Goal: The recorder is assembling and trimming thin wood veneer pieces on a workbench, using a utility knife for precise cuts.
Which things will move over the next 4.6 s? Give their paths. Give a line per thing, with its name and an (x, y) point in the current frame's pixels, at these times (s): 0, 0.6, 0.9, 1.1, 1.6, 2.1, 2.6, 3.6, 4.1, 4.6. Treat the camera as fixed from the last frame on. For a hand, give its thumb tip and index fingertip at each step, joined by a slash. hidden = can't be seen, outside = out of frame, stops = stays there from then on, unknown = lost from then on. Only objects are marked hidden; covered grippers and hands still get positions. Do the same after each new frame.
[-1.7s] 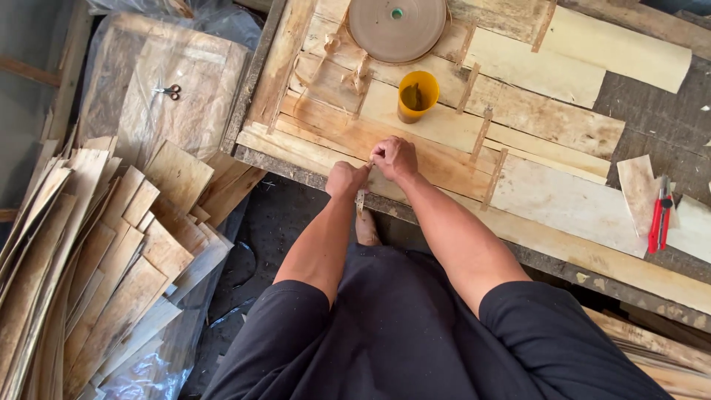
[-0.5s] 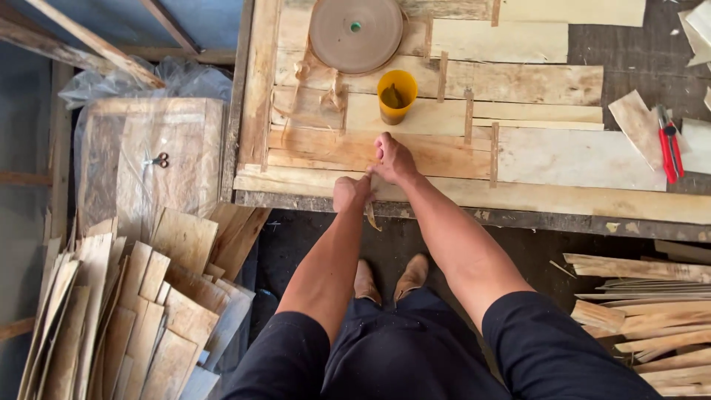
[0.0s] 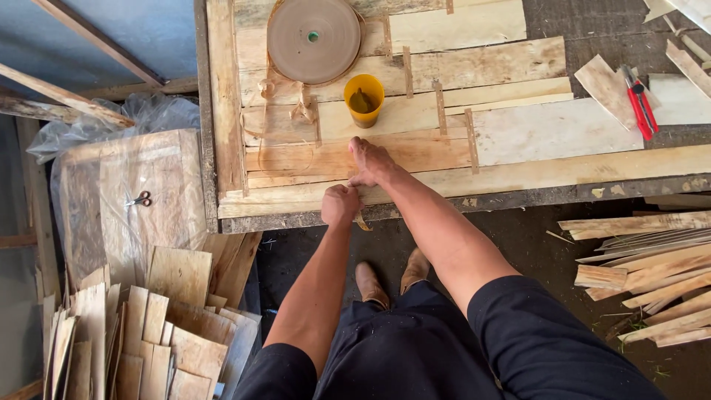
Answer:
narrow pointed veneer strip: (691, 69) (691, 69) (691, 69) (691, 69) (691, 69) (691, 69) (691, 69) (691, 69) outside outside
short brown paper tape strip: (359, 216) (359, 213) (329, 260) (363, 255) (453, 241) (553, 226) (584, 175) (532, 149) (516, 151) (511, 154)
left hand: (355, 188)/(358, 199) (363, 212)/(360, 216) (324, 254)/(323, 253) (322, 258)/(319, 253) (423, 239)/(425, 233) (557, 236)/(561, 228) (578, 164)/(571, 166) (541, 139)/(509, 114) (519, 141)/(494, 125) (504, 124)/(486, 116)
right hand: (351, 185)/(355, 148) (352, 188)/(354, 145) (350, 179)/(355, 143) (359, 184)/(358, 138) (429, 217)/(417, 218) (552, 227)/(550, 222) (602, 156)/(610, 155) (656, 99)/(675, 79) outside outside

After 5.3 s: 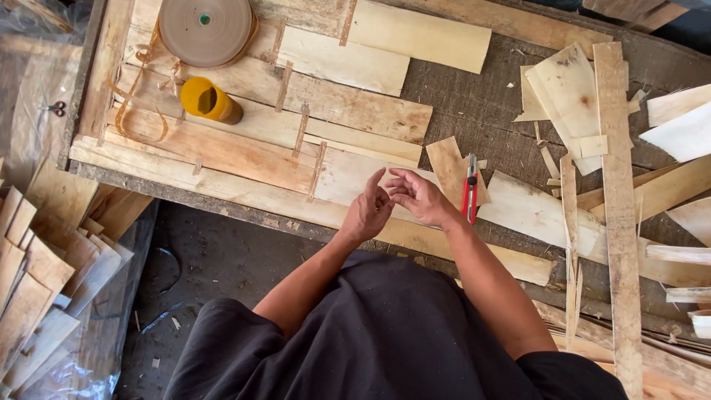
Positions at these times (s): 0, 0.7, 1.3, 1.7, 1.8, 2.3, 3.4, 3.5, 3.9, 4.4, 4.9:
short brown paper tape strip: (386, 196) (353, 181) (343, 181) (348, 170) (350, 170) (341, 161) (322, 153) (321, 156) (322, 150) (322, 144) (323, 137)
left hand: (389, 201)/(378, 167) (359, 183)/(350, 152) (355, 169)/(340, 148) (352, 169)/(337, 126) (352, 168)/(337, 127) (347, 135)/(344, 137) (331, 124)/(304, 108) (331, 125)/(303, 109) (328, 122)/(307, 105) (318, 123)/(306, 95) (334, 122)/(317, 110)
right hand: (395, 196)/(392, 172) (362, 177)/(359, 161) (356, 164)/(349, 157) (358, 165)/(354, 156) (358, 164)/(357, 155) (396, 159)/(404, 134) (508, 242)/(530, 230) (522, 246)/(546, 236) (537, 250)/(569, 239) (543, 243)/(566, 232) (543, 243)/(566, 232)

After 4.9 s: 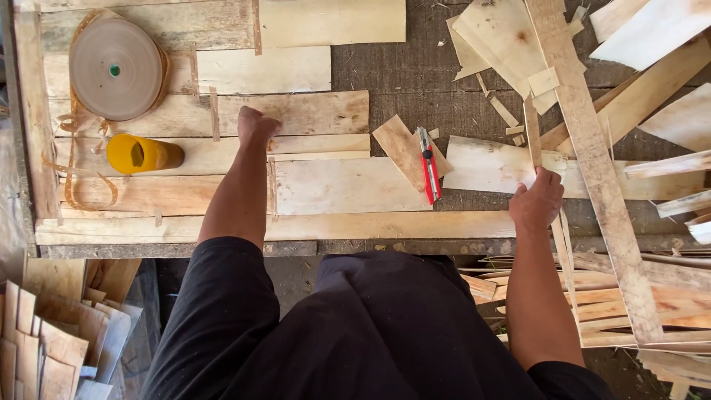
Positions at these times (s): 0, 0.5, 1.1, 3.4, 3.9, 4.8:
wide tan veneer sheet: hidden hidden hidden outside (470, 71) (282, 122)
narrow pointed veneer strip: (535, 150) (531, 153) (530, 157) (519, 159) stops
left hand: (279, 125)/(260, 117) (279, 127)/(244, 118) (280, 131)/(241, 124) (378, 165)/(358, 140) (386, 176)/(361, 145) (261, 160)/(264, 154)
right hand: (521, 185)/(541, 167) (517, 190)/(539, 170) (527, 182)/(539, 172) outside (556, 93)/(558, 93) (409, 174)/(436, 129)

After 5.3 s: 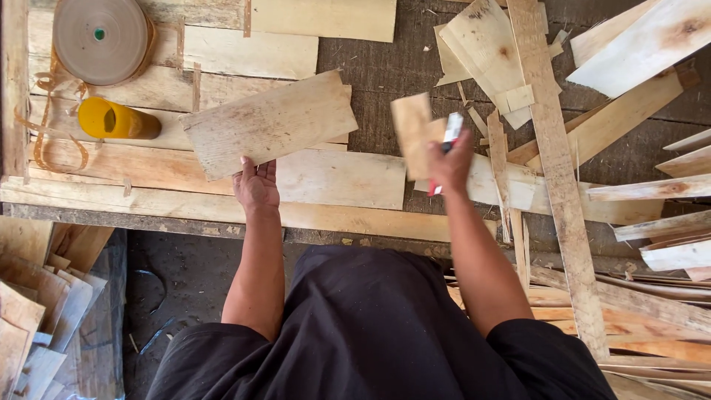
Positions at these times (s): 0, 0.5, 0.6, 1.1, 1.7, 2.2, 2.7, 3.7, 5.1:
red utility knife: (444, 153) (593, 173) (577, 177) (614, 166) stops
small notched veneer scrap: (416, 133) (610, 123) (606, 126) (612, 129) stops
wide tan veneer sheet: (270, 123) (281, 122) (283, 121) (291, 111) (333, 118) (345, 127) (395, 121) (447, 80) (426, 120)
white veneer piece: (505, 184) (505, 184) (505, 184) (479, 173) (526, 203) (528, 197) stops
left hand: (242, 157)/(249, 152) (251, 153)/(254, 155) (253, 152)/(257, 151) (261, 143)/(266, 141) (298, 142)/(302, 141) (309, 148)/(313, 147) (342, 139)/(343, 139) (422, 184)/(433, 173) (331, 163)/(348, 140)
right hand: (437, 145)/(459, 128) (613, 135)/(669, 139) (590, 130)/(640, 117) (418, 155)/(403, 135) (488, 156)/(485, 140) (437, 143)/(443, 112) (460, 133)/(465, 119) (467, 140)/(484, 124) (480, 125)/(497, 115)

